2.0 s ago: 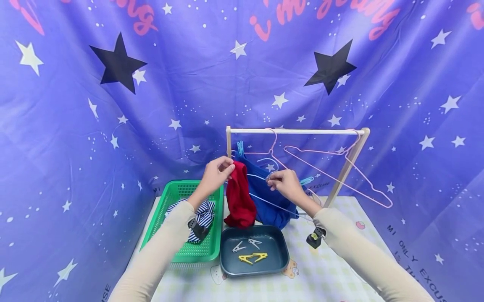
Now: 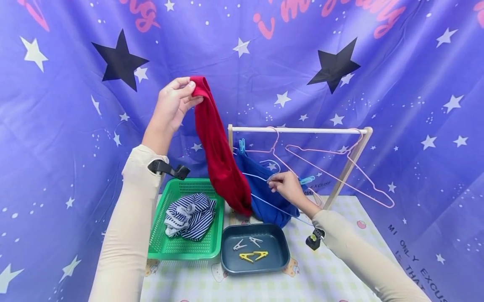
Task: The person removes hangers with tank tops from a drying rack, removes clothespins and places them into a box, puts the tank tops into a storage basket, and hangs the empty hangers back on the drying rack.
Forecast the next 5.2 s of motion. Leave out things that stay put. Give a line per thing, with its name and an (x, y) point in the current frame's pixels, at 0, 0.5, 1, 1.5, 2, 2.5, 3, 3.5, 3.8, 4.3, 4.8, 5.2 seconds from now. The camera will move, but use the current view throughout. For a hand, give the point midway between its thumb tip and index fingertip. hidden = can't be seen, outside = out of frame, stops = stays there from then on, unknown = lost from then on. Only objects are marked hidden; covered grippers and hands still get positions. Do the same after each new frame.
red tank top: (222, 155) (207, 147) (187, 138) (179, 139) (179, 151) (186, 168) (192, 182) (197, 193) (198, 198) (198, 206) (199, 212) (201, 215)
left hand: (200, 81) (179, 50) (150, 27) (141, 25) (150, 50) (168, 85) (183, 112) (191, 136) (192, 150) (197, 172) (200, 191) (201, 202)

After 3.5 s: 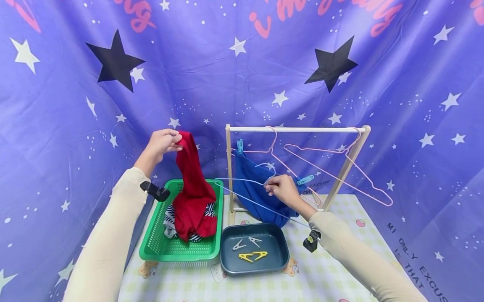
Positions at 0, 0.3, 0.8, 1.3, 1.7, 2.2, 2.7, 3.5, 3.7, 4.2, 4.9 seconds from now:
red tank top: (194, 194) (195, 199) (195, 207) (196, 214) (198, 216) (201, 215) (201, 214) (202, 216) (201, 216) (195, 213) (195, 213)
light blue wire hanger: (262, 193) (262, 193) (261, 194) (261, 194) (261, 194) (260, 195) (258, 196) (258, 196) (258, 196) (258, 195) (273, 172)
left hand: (188, 137) (190, 151) (195, 173) (198, 192) (199, 202) (199, 212) (198, 218) (199, 223) (199, 223) (203, 206) (225, 216)
right hand: (272, 187) (272, 187) (272, 188) (271, 188) (271, 189) (270, 189) (269, 190) (268, 191) (268, 190) (269, 189) (284, 164)

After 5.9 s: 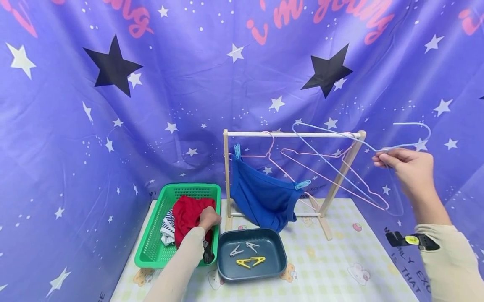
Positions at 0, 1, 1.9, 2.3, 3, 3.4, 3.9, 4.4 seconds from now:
light blue wire hanger: (359, 163) (337, 167) (331, 168) (332, 168) stops
right hand: (385, 153) (354, 159) (343, 160) (343, 160) (344, 158) (346, 157) (332, 144) (289, 149)

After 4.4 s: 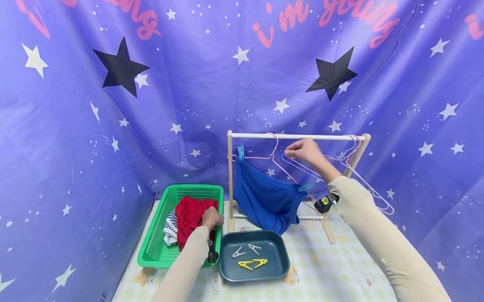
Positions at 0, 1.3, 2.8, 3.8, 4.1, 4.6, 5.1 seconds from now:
pink wire hanger: (271, 164) (272, 162) (299, 159) (288, 179) (284, 181) (279, 183) (280, 184)
blue tank top: (267, 199) (266, 199) (285, 195) (280, 210) (277, 211) (273, 213) (273, 214)
blue clothespin: (241, 153) (241, 153) (259, 151) (249, 176) (244, 180) (241, 184) (241, 184)
blue clothespin: (306, 186) hidden hidden (334, 186) (329, 187) (323, 188) (324, 190)
right hand: (293, 151) (276, 160) (305, 154) (296, 173) (290, 176) (285, 178) (285, 180)

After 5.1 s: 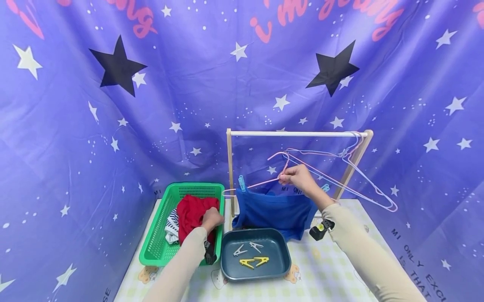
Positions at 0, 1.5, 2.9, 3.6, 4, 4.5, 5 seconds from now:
blue clothespin: (242, 183) (241, 187) (238, 188) (236, 188) (239, 191) (258, 214) (272, 230)
left hand: (225, 220) (246, 183) (245, 183) (242, 182) (247, 186) (268, 213) (279, 233)

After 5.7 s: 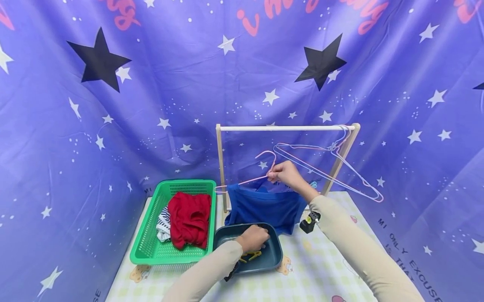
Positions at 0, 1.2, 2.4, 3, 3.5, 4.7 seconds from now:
pink wire hanger: (268, 180) (274, 184) (281, 190) (270, 196) (267, 194) (265, 197)
blue tank top: (266, 207) (269, 210) (267, 205) (259, 198) (257, 199) (256, 202)
blue clothespin: (313, 185) (308, 200) (299, 222) (278, 222) (280, 219) hidden
left hand: (272, 246) (271, 248) (269, 223) (278, 218) (285, 222) (287, 231)
right hand: (274, 176) (281, 182) (285, 181) (272, 181) (267, 181) (265, 186)

